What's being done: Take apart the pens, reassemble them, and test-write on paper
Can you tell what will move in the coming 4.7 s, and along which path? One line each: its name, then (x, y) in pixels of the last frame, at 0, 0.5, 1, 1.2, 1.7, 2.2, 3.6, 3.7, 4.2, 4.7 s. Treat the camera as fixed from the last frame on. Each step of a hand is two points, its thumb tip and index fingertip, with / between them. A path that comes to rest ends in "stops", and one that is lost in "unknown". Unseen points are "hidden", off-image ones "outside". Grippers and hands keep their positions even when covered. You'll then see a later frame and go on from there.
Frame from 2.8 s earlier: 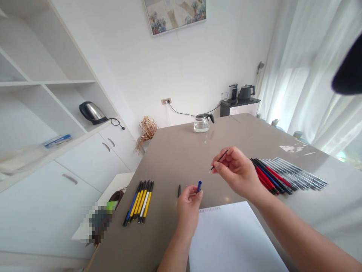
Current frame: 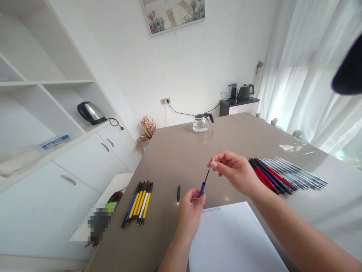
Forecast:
blue pen barrel: (202, 190) (199, 188) (165, 179) (168, 179) (200, 189) (205, 191) (206, 188) stops
black pen grip tip: (179, 193) (179, 193) (179, 193) (177, 190) (217, 157) (218, 160) (213, 173) stops
thin ink refill: (206, 176) (202, 175) (161, 169) (165, 168) (203, 175) (209, 179) hidden hidden hidden hidden
small metal spring: (210, 165) (203, 170) (159, 165) (163, 164) (204, 170) (211, 173) hidden hidden hidden hidden
left hand: (204, 195)/(203, 194) (201, 193)/(201, 192) (170, 183)/(167, 181) (172, 182)/(169, 181) (203, 195)/(202, 194) (207, 196)/(206, 196) (205, 195)/(209, 195) (204, 195)/(209, 195) (203, 195)/(207, 193) (204, 194)/(206, 192)
right hand: (214, 164)/(212, 163) (207, 176)/(204, 176) (176, 190)/(183, 190) (177, 194)/(181, 193) (221, 157)/(221, 152) (220, 163)/(220, 156) (215, 164)/(215, 172) (215, 165)/(217, 172) (216, 163)/(206, 165) (214, 165)/(209, 165)

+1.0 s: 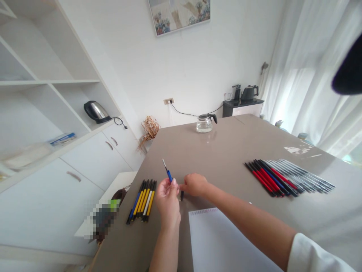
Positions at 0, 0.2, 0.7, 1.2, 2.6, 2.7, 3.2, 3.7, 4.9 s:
blue pen barrel: (170, 178) (172, 177) (205, 188) (209, 191) (211, 187) stops
black pen grip tip: (182, 195) (181, 189) (226, 156) (227, 158) (221, 172) (221, 172) (217, 170) stops
thin ink refill: (166, 168) (170, 167) (208, 175) (214, 178) hidden hidden hidden hidden hidden
small metal spring: (165, 163) (169, 162) (209, 170) (215, 173) hidden hidden hidden hidden hidden
left hand: (175, 181)/(172, 179) (177, 181)/(174, 180) (208, 194)/(206, 193) (212, 196)/(210, 195) (210, 194)/(214, 194) (209, 194)/(214, 194) (209, 193)/(212, 192) stops
right hand: (180, 188)/(187, 189) (181, 193)/(185, 192) (228, 156)/(227, 152) (227, 162)/(226, 155) (221, 164)/(220, 172) (221, 164)/(223, 172) (221, 163)/(211, 165) (219, 164)/(215, 165) (219, 165)/(221, 173)

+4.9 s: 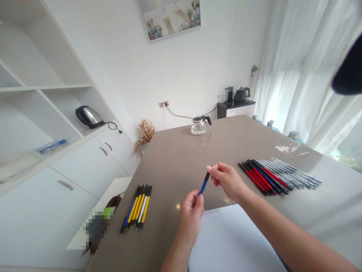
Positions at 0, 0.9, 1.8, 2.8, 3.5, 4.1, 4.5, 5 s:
blue pen barrel: (203, 189) (203, 188) (203, 190) (179, 191) (178, 189) (178, 189) (181, 189) (210, 164)
black pen grip tip: (208, 176) (207, 175) (208, 177) (166, 177) (159, 190) (159, 189) (163, 189) (188, 172)
left hand: (203, 196)/(205, 195) (202, 196)/(205, 195) (204, 197)/(207, 202) (181, 189)/(183, 189) (182, 188)/(184, 186) (182, 188)/(184, 186) (183, 189)/(186, 186) (216, 207)/(218, 199)
right hand: (211, 167)/(214, 175) (211, 167)/(209, 172) (209, 169)/(213, 177) (194, 202)/(191, 204) (200, 190)/(194, 191) (199, 192)/(193, 194) (194, 193)/(191, 191) (220, 159)/(216, 162)

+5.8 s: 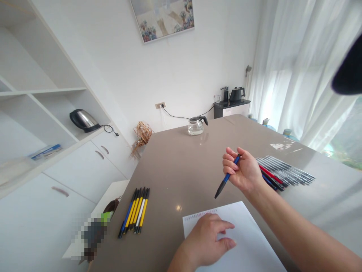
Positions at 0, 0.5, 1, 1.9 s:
blue pen barrel: (231, 171) (240, 164) (249, 183) (251, 182)
black pen grip tip: (219, 190) (233, 183) (239, 199) (240, 199)
left hand: (237, 246)/(237, 229) outside/(245, 244) unknown
right hand: (236, 152)/(232, 151) (249, 143)/(236, 145) (252, 169)/(246, 170) (255, 167)/(249, 170)

